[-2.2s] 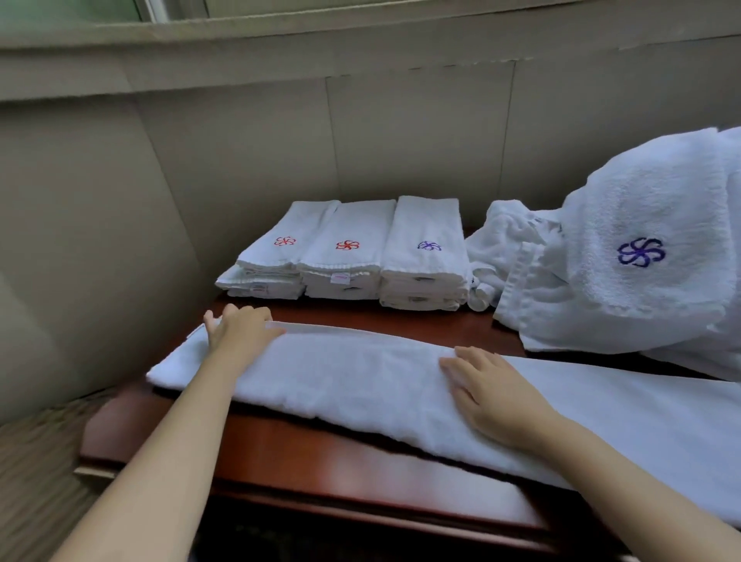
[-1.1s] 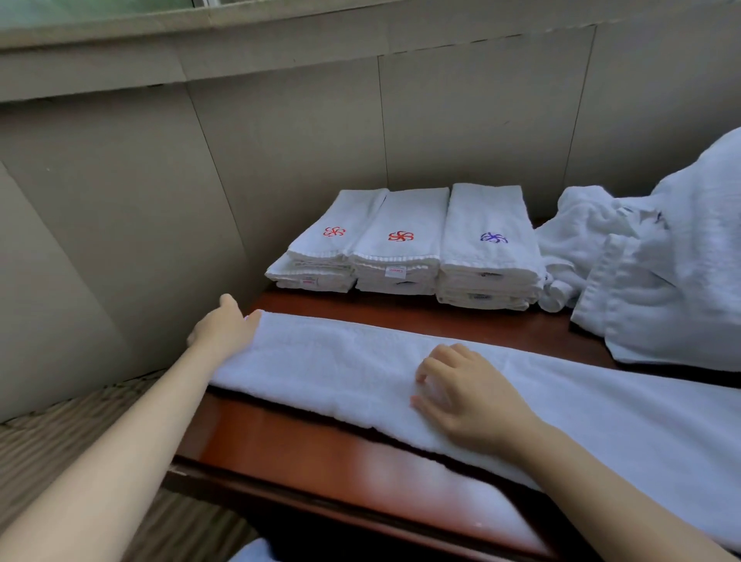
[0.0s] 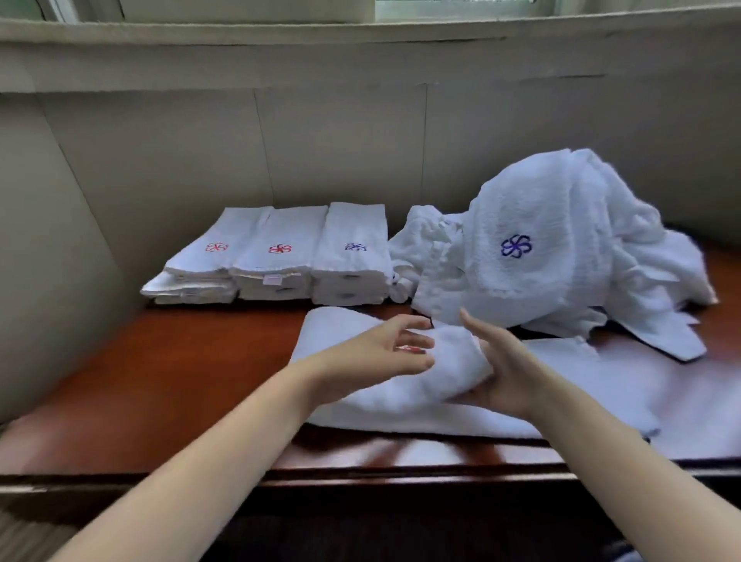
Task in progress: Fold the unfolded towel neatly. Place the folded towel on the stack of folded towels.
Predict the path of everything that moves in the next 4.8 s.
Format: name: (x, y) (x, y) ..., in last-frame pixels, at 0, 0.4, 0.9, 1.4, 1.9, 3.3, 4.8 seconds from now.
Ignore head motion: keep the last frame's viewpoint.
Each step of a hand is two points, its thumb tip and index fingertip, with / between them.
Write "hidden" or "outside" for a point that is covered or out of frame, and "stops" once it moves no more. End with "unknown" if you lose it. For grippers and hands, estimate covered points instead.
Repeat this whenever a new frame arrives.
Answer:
white towel with red flower logo: (434, 382) (425, 371) (475, 385) (479, 389) (436, 383) (377, 367) (221, 216)
left hand: (430, 360)/(431, 324) (350, 327)/(330, 304) (391, 353)/(350, 319) (397, 370)/(377, 370) (334, 332)/(285, 334) (341, 337)/(343, 281) (173, 224)/(184, 208)
right hand: (450, 315)/(423, 339) (502, 322)/(492, 313) (593, 373)/(596, 383) (601, 357)/(605, 329) (485, 356)/(488, 334) (411, 343)/(402, 288) (257, 209)/(260, 182)

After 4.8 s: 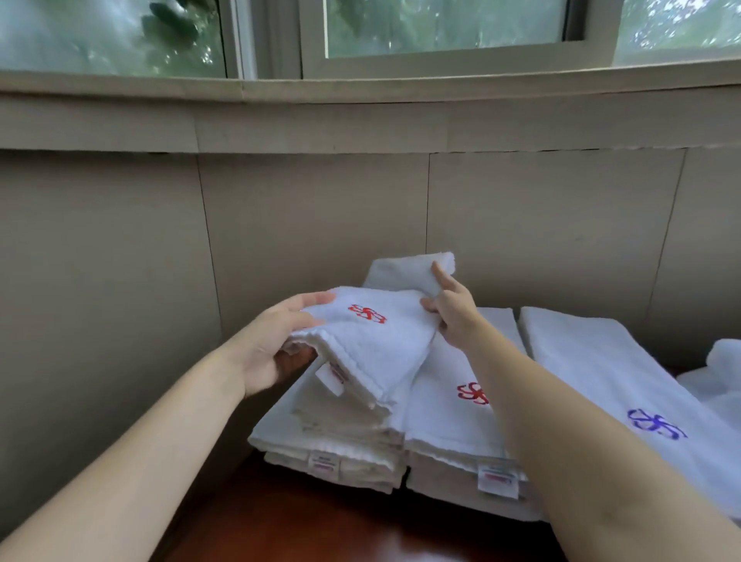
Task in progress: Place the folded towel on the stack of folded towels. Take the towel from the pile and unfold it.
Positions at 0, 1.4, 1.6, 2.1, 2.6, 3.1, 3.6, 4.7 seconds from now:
white towel with red flower logo: (382, 319) (360, 350) (358, 350) (363, 346) (361, 355) (398, 356) stops
left hand: (319, 329)/(338, 305) (414, 366)/(405, 361) (404, 403)/(399, 437) (367, 354)/(360, 340) (347, 380)/(307, 360) (340, 469)/(318, 417) outside unknown
right hand: (422, 309)/(427, 270) (382, 337)/(363, 329) (376, 356)/(354, 349) (385, 344)/(376, 336) (388, 371)/(416, 349) (476, 501)/(455, 450) unknown

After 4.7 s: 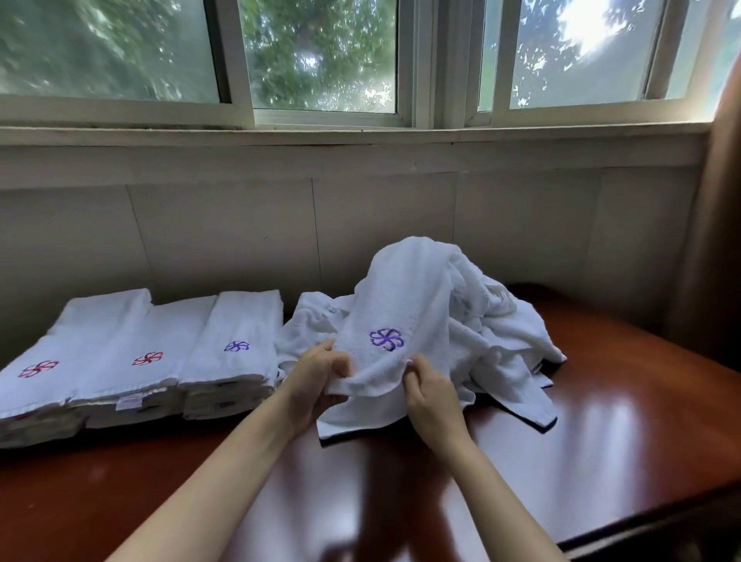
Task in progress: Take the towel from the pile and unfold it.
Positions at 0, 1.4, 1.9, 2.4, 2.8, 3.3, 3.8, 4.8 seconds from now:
white towel with purple flower logo: (405, 295) hidden (243, 524) (252, 551) (258, 512) (289, 445) (267, 537) (286, 538)

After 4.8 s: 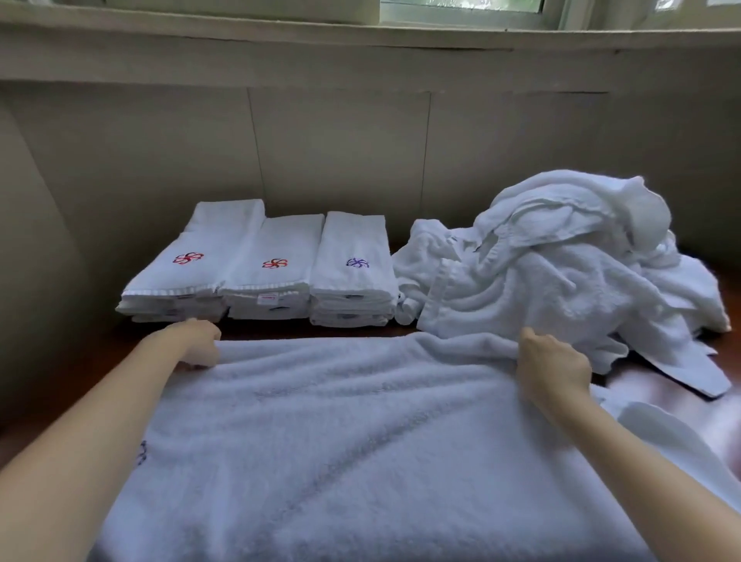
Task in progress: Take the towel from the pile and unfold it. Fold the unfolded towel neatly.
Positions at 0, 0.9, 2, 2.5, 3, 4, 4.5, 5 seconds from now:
white towel with purple flower logo: (365, 446) (357, 467) (360, 465) (380, 454) (392, 452) (384, 463) (344, 466) (324, 466)
left hand: (202, 354)/(209, 355) (77, 426)/(101, 429) (322, 384)/(326, 375) (475, 404)/(468, 378) (478, 399)/(467, 377) (442, 398)/(426, 362) (276, 394)/(272, 364) (220, 486)/(234, 441)
right hand: (539, 353)/(531, 344) (563, 424)/(572, 418) (481, 427)/(479, 396) (605, 385)/(631, 374) (688, 407)/(674, 383) (580, 402)/(570, 390) (379, 412)/(377, 381) (378, 417)/(367, 414)

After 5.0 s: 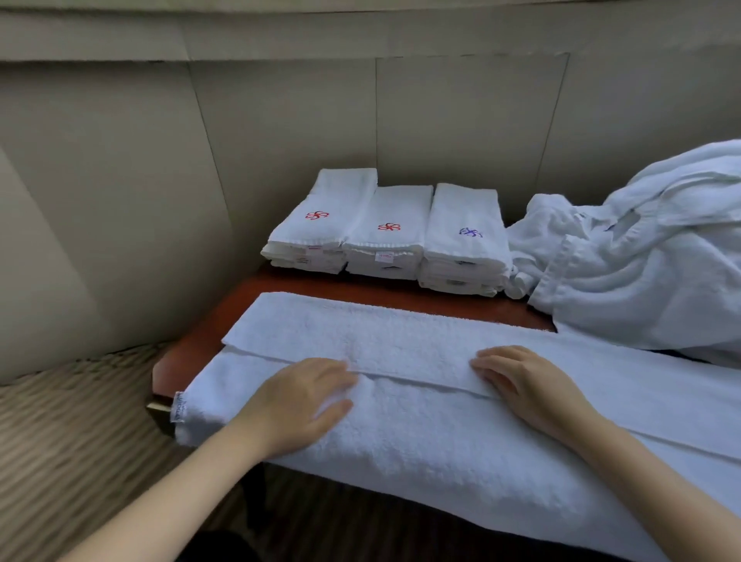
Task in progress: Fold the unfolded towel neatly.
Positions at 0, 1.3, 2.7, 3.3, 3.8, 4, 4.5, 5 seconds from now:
white towel with purple flower logo: (434, 406) (422, 337) (492, 367) (495, 361) (508, 364) (498, 363) (475, 356) (475, 355)
left hand: (351, 398)/(358, 368) (251, 287)/(262, 284) (478, 330)/(467, 324) (467, 298)/(463, 315) (475, 302)/(463, 311) (474, 310)/(465, 334) (327, 303)/(310, 294) (296, 296)/(276, 308)
right hand: (486, 375)/(475, 371) (475, 302)/(479, 315) outside/(733, 434) outside (601, 358)/(597, 355) (539, 360)/(553, 344) (459, 340)/(470, 315) (446, 361)/(449, 320)

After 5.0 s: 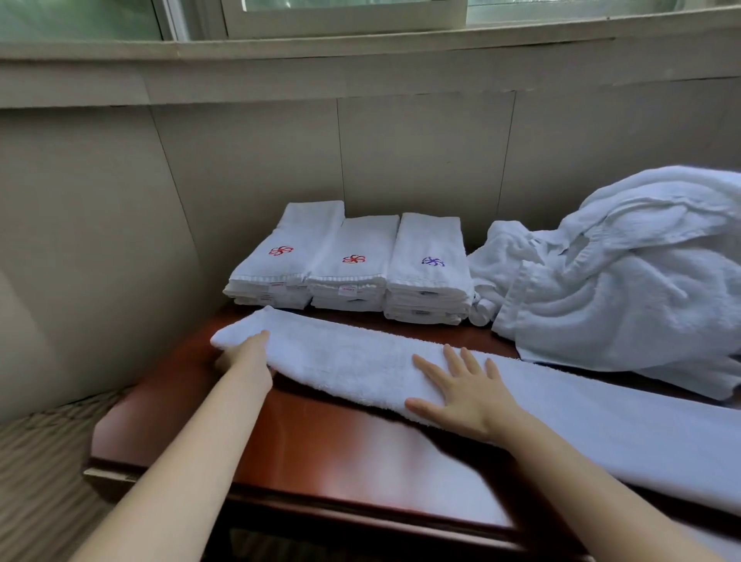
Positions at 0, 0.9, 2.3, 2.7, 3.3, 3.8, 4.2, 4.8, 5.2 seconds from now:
white towel with purple flower logo: (440, 388) (540, 391) (587, 415) (584, 412) (558, 459) (530, 457) (474, 393) (358, 233) (364, 247)
left hand: (256, 337)/(237, 349) (443, 336)/(445, 339) (506, 371)/(494, 357) (491, 365)/(482, 369) (442, 364)/(399, 341) (462, 409)/(469, 355) (421, 346)/(433, 282) (344, 211)/(345, 215) (346, 234)/(333, 220)
right hand: (408, 398)/(413, 353) (609, 343)/(603, 338) (667, 411)/(659, 381) (675, 417)/(665, 383) (603, 457)/(611, 433) (542, 400)/(523, 369) (512, 364)/(502, 304) (379, 207)/(385, 199) (386, 230)/(381, 217)

